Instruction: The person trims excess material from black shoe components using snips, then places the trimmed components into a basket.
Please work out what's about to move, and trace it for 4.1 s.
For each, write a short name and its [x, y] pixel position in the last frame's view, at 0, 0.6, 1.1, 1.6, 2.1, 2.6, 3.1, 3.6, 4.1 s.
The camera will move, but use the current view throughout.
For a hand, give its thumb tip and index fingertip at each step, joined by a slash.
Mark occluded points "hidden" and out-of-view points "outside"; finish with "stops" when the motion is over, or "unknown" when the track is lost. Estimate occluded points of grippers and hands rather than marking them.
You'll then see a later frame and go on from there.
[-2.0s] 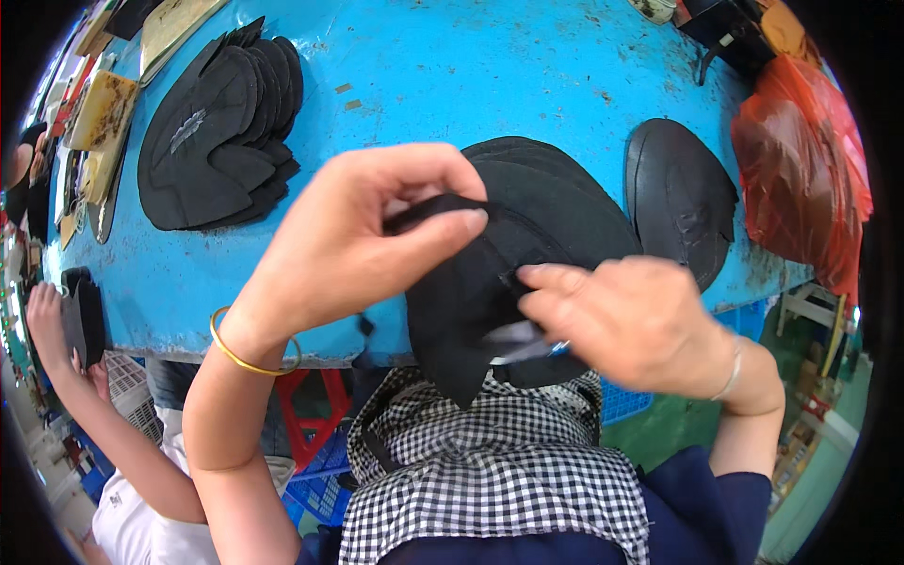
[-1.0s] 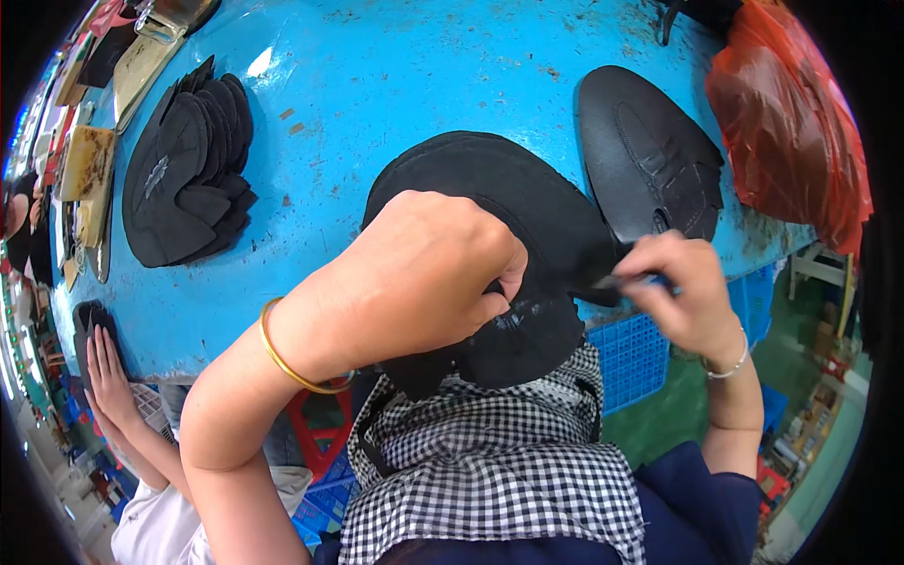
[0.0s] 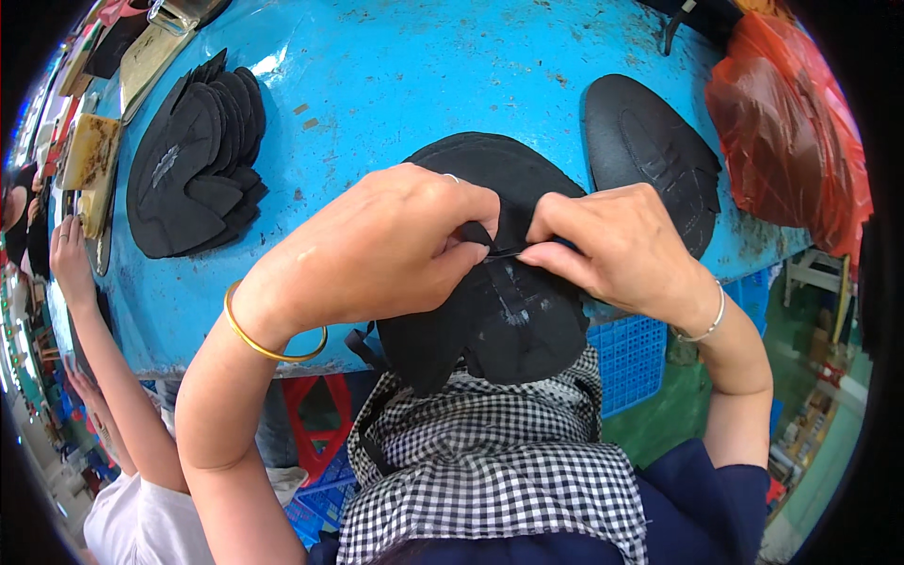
blue-handled thread snips: [520, 250] [672, 213] [705, 226] [543, 300] [518, 249] [477, 339] [515, 319] [552, 297] [503, 264]
black fabric tape strip: [475, 234] [403, 214] [491, 272] [467, 245] [467, 244] [299, 274] [462, 258] [477, 266] [458, 246]
black shoe upper: [497, 266] [576, 182] [653, 170] [653, 170] [653, 170] [653, 170] hidden hidden hidden
black shoe upper: hidden [504, 267] [504, 267] [504, 267] [504, 267] [504, 267] [690, 189] [659, 163] [659, 163]
left hand: [462, 257]/[467, 234] [447, 221]/[451, 196] [494, 286]/[494, 278] [468, 264]/[461, 245] [462, 264]/[464, 243] [375, 141]/[384, 129] [491, 292]/[487, 281] [483, 276]/[460, 256] [461, 262]/[452, 244]
right hand: [531, 268]/[557, 239] [632, 220]/[622, 204] [697, 231]/[696, 213] [575, 285]/[574, 282] [522, 268]/[544, 232] [518, 313]/[508, 296] [745, 204]/[731, 182] [580, 286]/[578, 275] [544, 264]/[543, 251]

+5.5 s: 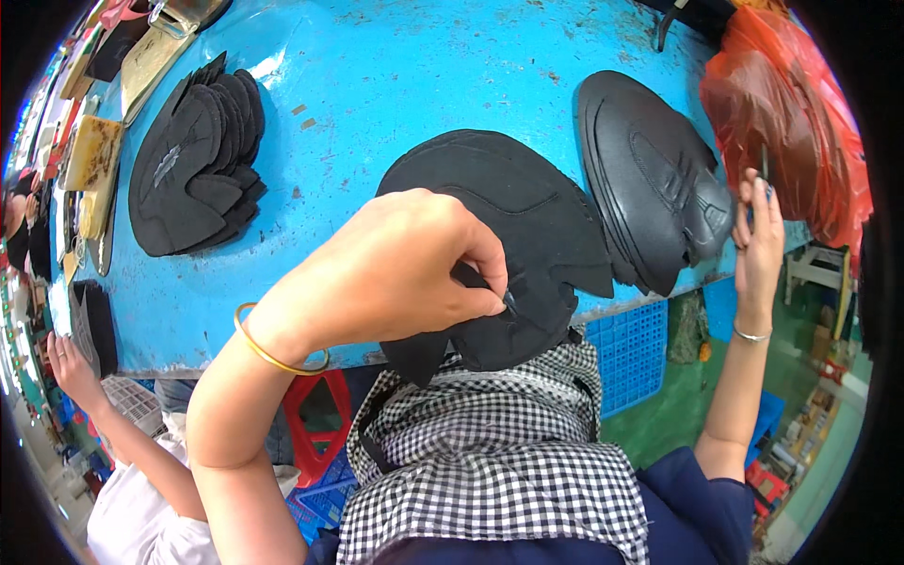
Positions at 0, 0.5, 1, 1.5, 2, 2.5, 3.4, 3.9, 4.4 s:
blue-handled thread snips: [766, 177] [526, 293] [504, 260] [542, 242] [491, 290] [771, 203] [545, 289] [532, 236] [500, 288]
black fabric tape strip: [473, 277] [458, 252] [453, 241] [394, 206] [281, 232] [483, 259] [482, 222] [476, 215] [411, 209]
black shoe upper: [516, 247] [516, 247] [516, 247] [516, 247] [467, 248] [645, 159] stops
left hand: [480, 295]/[477, 281] [463, 261]/[453, 243] [458, 255]/[450, 239] [434, 219]/[432, 209] [287, 127]/[307, 110] [489, 279]/[487, 266] [490, 237]/[481, 216] [477, 226]/[480, 208] [449, 216]/[446, 205]
right hand: [762, 193]/[750, 169] [570, 287]/[569, 277] [538, 262]/[539, 244] [536, 276]/[552, 239] [505, 280]/[506, 261] [756, 209]/[740, 191] [561, 295]/[567, 282] [534, 252]/[560, 221] [540, 279]/[524, 260]

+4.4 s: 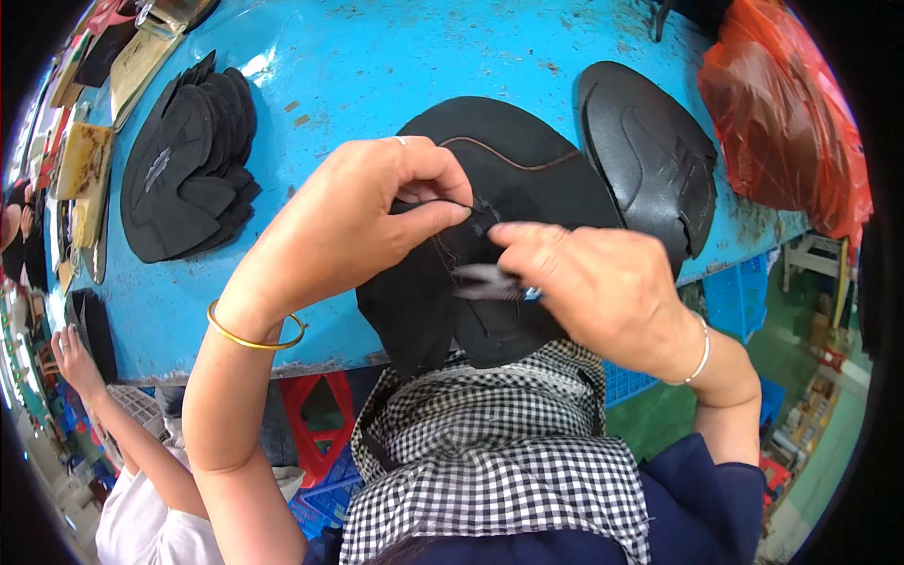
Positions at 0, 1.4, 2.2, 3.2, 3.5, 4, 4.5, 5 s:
blue-handled thread snips: [503, 285] [544, 232] [547, 283] [521, 230] [469, 328] [520, 309] [569, 289] [514, 270]
black fabric tape strip: [410, 208] [224, 286] [479, 253] [454, 217] [333, 251] [453, 234] [479, 262] [461, 229]
black shoe upper: [483, 226] [451, 255] [652, 149] [652, 149] [652, 149] hidden hidden hidden
black shoe upper: hidden hidden [514, 242] [514, 242] [514, 242] [703, 158] [674, 169] [674, 169]
left hand: [449, 214]/[446, 202] [98, 158]/[137, 137] [481, 273]/[476, 256] [457, 229]/[451, 217] [414, 142]/[422, 137] [479, 262]/[474, 251] [474, 269]/[470, 245] [457, 249]/[455, 228]
right hand: [543, 274]/[527, 257] [525, 232]/[529, 215] [571, 281]/[574, 271] [532, 242]/[548, 220] [517, 315]/[499, 293] [762, 184]/[753, 148] [585, 289]/[588, 274] [549, 263]/[548, 254]

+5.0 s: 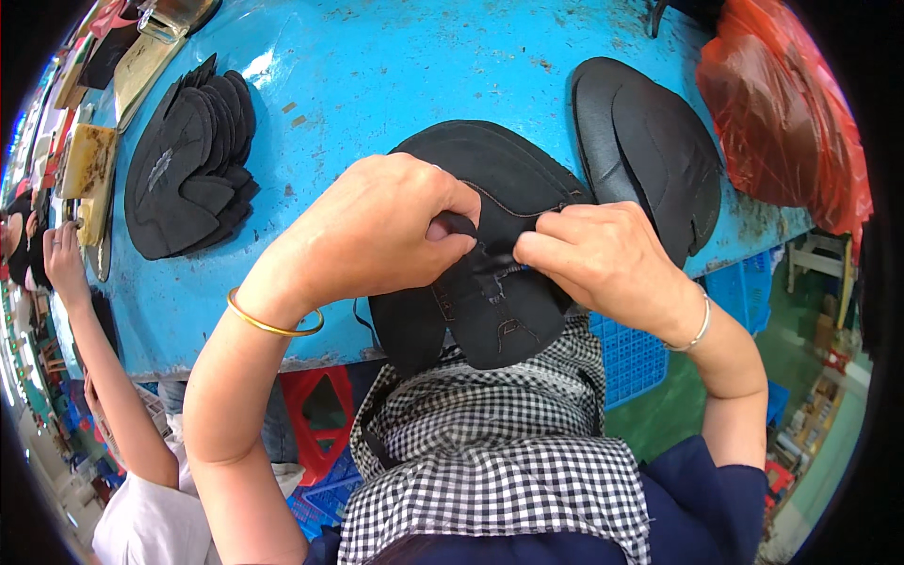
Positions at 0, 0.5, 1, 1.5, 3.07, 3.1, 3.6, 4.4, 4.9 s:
blue-handled thread snips: [508, 266] [504, 233] [455, 308] [786, 181] [457, 297] [456, 304] [489, 298] [537, 288] [540, 219]
black fabric tape strip: [455, 225] [449, 220] [306, 268] [466, 246] [328, 261] [320, 260] [437, 236] [463, 210] [460, 210]
black shoe upper: hidden hidden hidden [469, 228] [469, 228] [469, 228] [696, 145] [657, 147] [657, 147]
left hand: [451, 245]/[449, 224] [447, 235]/[451, 217] [376, 151]/[378, 142] [471, 264]/[468, 252] [400, 154]/[408, 150] [388, 145]/[399, 138] [466, 265]/[465, 249] [473, 232]/[464, 209] [463, 222]/[461, 203]
right hand: [544, 259]/[542, 250] [512, 249]/[537, 222] [490, 289]/[486, 268] [771, 190]/[758, 162] [507, 286]/[492, 254] [503, 293]/[488, 259] [756, 176]/[743, 142] [560, 274]/[568, 268] [536, 241]/[553, 212]

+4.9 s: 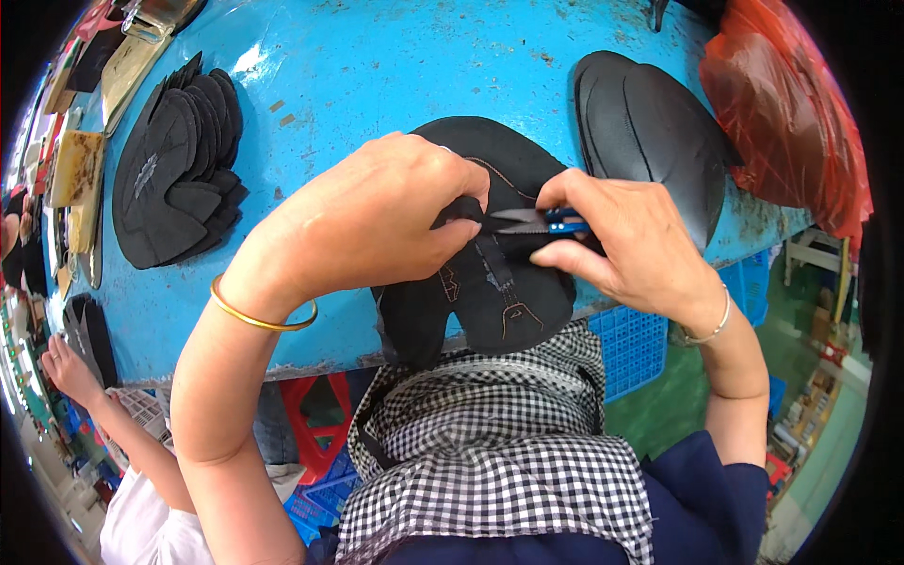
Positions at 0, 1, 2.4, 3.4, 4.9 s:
blue-handled thread snips: [545, 222] [712, 160] [533, 208] hidden [511, 210]
black fabric tape strip: [460, 212] [368, 198] [458, 199] [429, 224] [443, 203]
black shoe upper: [486, 247] [626, 134] [651, 130] hidden hidden
black shoe upper: hidden [482, 248] [482, 248] [693, 127] [656, 127]
left hand: [463, 224]/[462, 204] [413, 206]/[406, 200] [465, 218]/[462, 196] [459, 249]/[456, 236] [451, 213]/[445, 198]
right hand: [540, 245]/[559, 215] [683, 175]/[662, 147] [532, 231]/[550, 198] [769, 147]/[757, 121] [508, 228]/[526, 198]

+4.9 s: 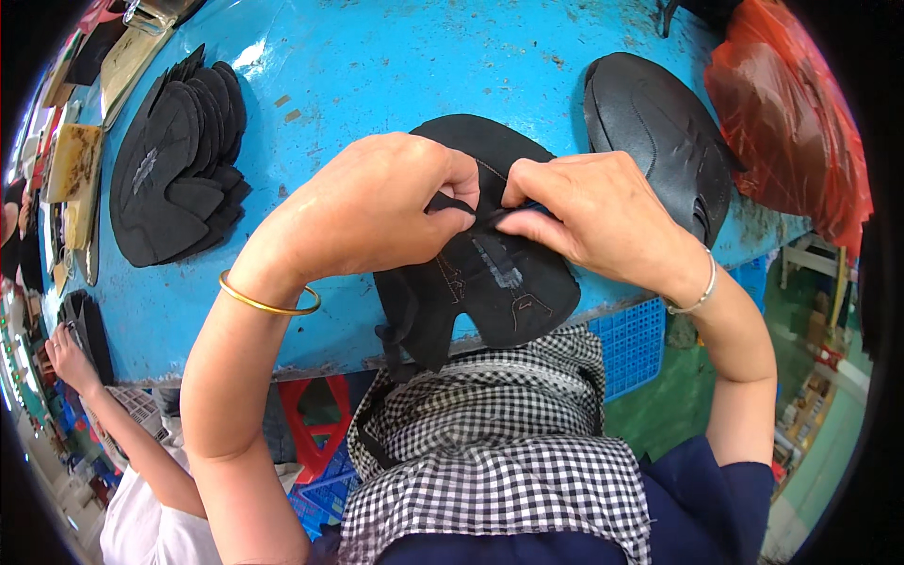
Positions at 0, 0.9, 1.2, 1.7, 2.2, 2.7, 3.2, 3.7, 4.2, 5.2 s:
blue-handled thread snips: [517, 213] hidden hidden [538, 266] [541, 203] [542, 194] [541, 213] [555, 225] [728, 179] [528, 202]
black fabric tape strip: [449, 205] [365, 219] [481, 228] [460, 197] [447, 195] [446, 194] [431, 178] [254, 275] [466, 231] [435, 211]
black shoe upper: [483, 243] [663, 129] [644, 132] [644, 132] [644, 132] [644, 132] [644, 132] [644, 132] hidden hidden
black shoe upper: hidden [477, 242] [477, 242] [477, 242] [477, 242] [477, 242] [477, 242] [457, 234] [640, 110] [640, 110]
left hand: [457, 215]/[451, 200] [438, 244]/[426, 234] [491, 252]/[484, 241] [472, 216]/[449, 200] [466, 209]/[453, 193] [458, 215]/[450, 200] [424, 178]/[428, 171] [250, 156]/[267, 150] [471, 256]/[466, 246] [452, 222]/[439, 210]
right hand: [514, 231]/[531, 202] [745, 167]/[730, 135] [740, 203]/[737, 183] [566, 255]/[575, 246] [539, 219]/[557, 191] [534, 212]/[550, 183] [528, 236]/[539, 210] [523, 227]/[529, 205] [716, 188]/[709, 165] [525, 229]/[537, 195]

